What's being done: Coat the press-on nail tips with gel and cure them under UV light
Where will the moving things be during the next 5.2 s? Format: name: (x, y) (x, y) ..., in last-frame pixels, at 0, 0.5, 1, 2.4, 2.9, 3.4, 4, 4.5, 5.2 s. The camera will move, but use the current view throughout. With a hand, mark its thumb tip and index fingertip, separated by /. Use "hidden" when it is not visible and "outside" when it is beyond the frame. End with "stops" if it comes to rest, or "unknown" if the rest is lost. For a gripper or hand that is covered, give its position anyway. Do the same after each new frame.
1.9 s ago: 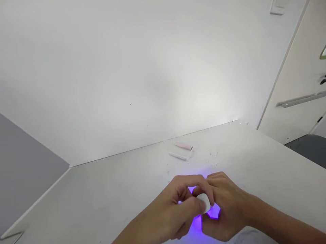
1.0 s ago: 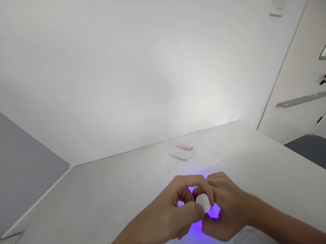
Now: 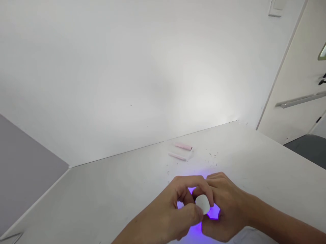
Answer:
white handheld UV lamp: (202, 205) (202, 206) (202, 206) (203, 205) (203, 204) (203, 198) (199, 195) stops
left hand: (194, 213)/(209, 212) (198, 202)/(208, 213) (200, 192)/(207, 208) (199, 199)/(207, 211) (201, 197)/(209, 210) (207, 206)/(207, 182) (215, 227)/(202, 199) (217, 235)/(206, 209) (207, 201)/(208, 194)
right hand: (210, 216)/(209, 215) (209, 215)/(211, 215) (209, 214)/(208, 215) (210, 215)/(212, 212) (209, 214)/(211, 212) (207, 208)/(208, 207) (206, 206)/(201, 204) (200, 210)/(199, 209) (209, 212)/(212, 205)

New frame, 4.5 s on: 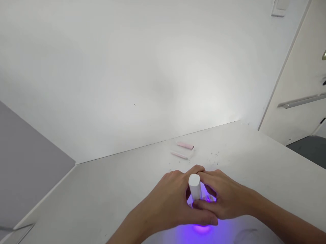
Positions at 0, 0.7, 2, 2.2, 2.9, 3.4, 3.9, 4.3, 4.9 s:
left hand: (214, 223)/(205, 200) (206, 194)/(207, 188) (203, 197)/(206, 189) (202, 198)/(205, 189) (198, 198)/(205, 189) (202, 196)/(206, 191) (209, 187)/(212, 180) (213, 187)/(210, 189) (209, 198)/(208, 191)
right hand: (199, 202)/(199, 200) (208, 204)/(211, 197) (191, 231)/(205, 199) (189, 231)/(204, 200) (190, 228)/(205, 201) (200, 210)/(209, 202) (210, 205)/(210, 202) (206, 201)/(209, 198) (210, 201)/(204, 196)

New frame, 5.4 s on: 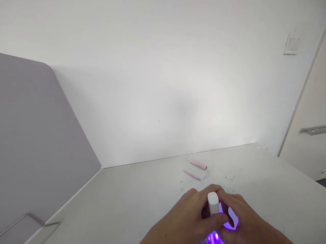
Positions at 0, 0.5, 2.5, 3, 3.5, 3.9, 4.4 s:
white handheld UV lamp: (214, 207) (214, 207) (221, 206) (220, 200) (221, 196) (218, 203) (219, 206)
right hand: (221, 226)/(219, 221) (225, 225)/(217, 220) (221, 216)/(214, 206) (220, 206)/(214, 193) (218, 200)/(216, 196) (218, 211)/(213, 205) (219, 214)/(213, 212)

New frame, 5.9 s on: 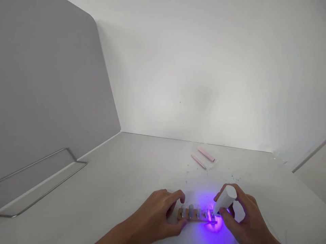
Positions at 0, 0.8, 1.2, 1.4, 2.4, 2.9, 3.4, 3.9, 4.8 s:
left hand: (181, 223)/(183, 207) (179, 226)/(183, 207) (179, 189)/(176, 200) (179, 189)/(172, 201) (180, 197)/(168, 209) (178, 194)/(167, 206) (178, 193)/(167, 206) (178, 194)/(167, 207) (176, 197)/(166, 210)

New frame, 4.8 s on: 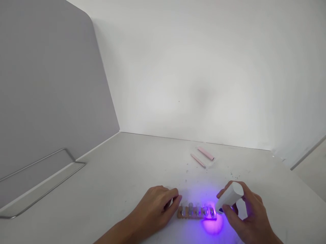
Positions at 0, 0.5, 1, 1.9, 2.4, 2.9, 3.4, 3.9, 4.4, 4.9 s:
white handheld UV lamp: (229, 197) (225, 195) (224, 195) (225, 195) (225, 189) (228, 190) (226, 194) (226, 196) stops
left hand: (177, 196)/(167, 209) (179, 196)/(169, 209) (181, 197)/(171, 210) (180, 198)/(170, 210) (181, 198)/(171, 210) (180, 198)/(170, 211) (181, 197)/(171, 210) (181, 198)/(171, 210) (178, 196)/(181, 199) (174, 210)/(183, 202)
right hand: (225, 203)/(221, 197) (223, 202)/(218, 199) (222, 202)/(217, 197) (221, 202)/(218, 198) (226, 192)/(220, 190) (227, 192)/(223, 192) (223, 199)/(219, 199) (222, 200)/(219, 199) stops

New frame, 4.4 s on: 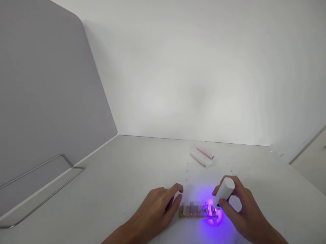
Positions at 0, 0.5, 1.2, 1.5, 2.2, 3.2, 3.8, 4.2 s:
left hand: (178, 195)/(181, 198) (175, 209)/(183, 201) (180, 212)/(184, 203) (180, 212)/(185, 203) (181, 209)/(185, 204) (179, 216)/(183, 205) (182, 210)/(185, 206) (181, 212)/(184, 205)

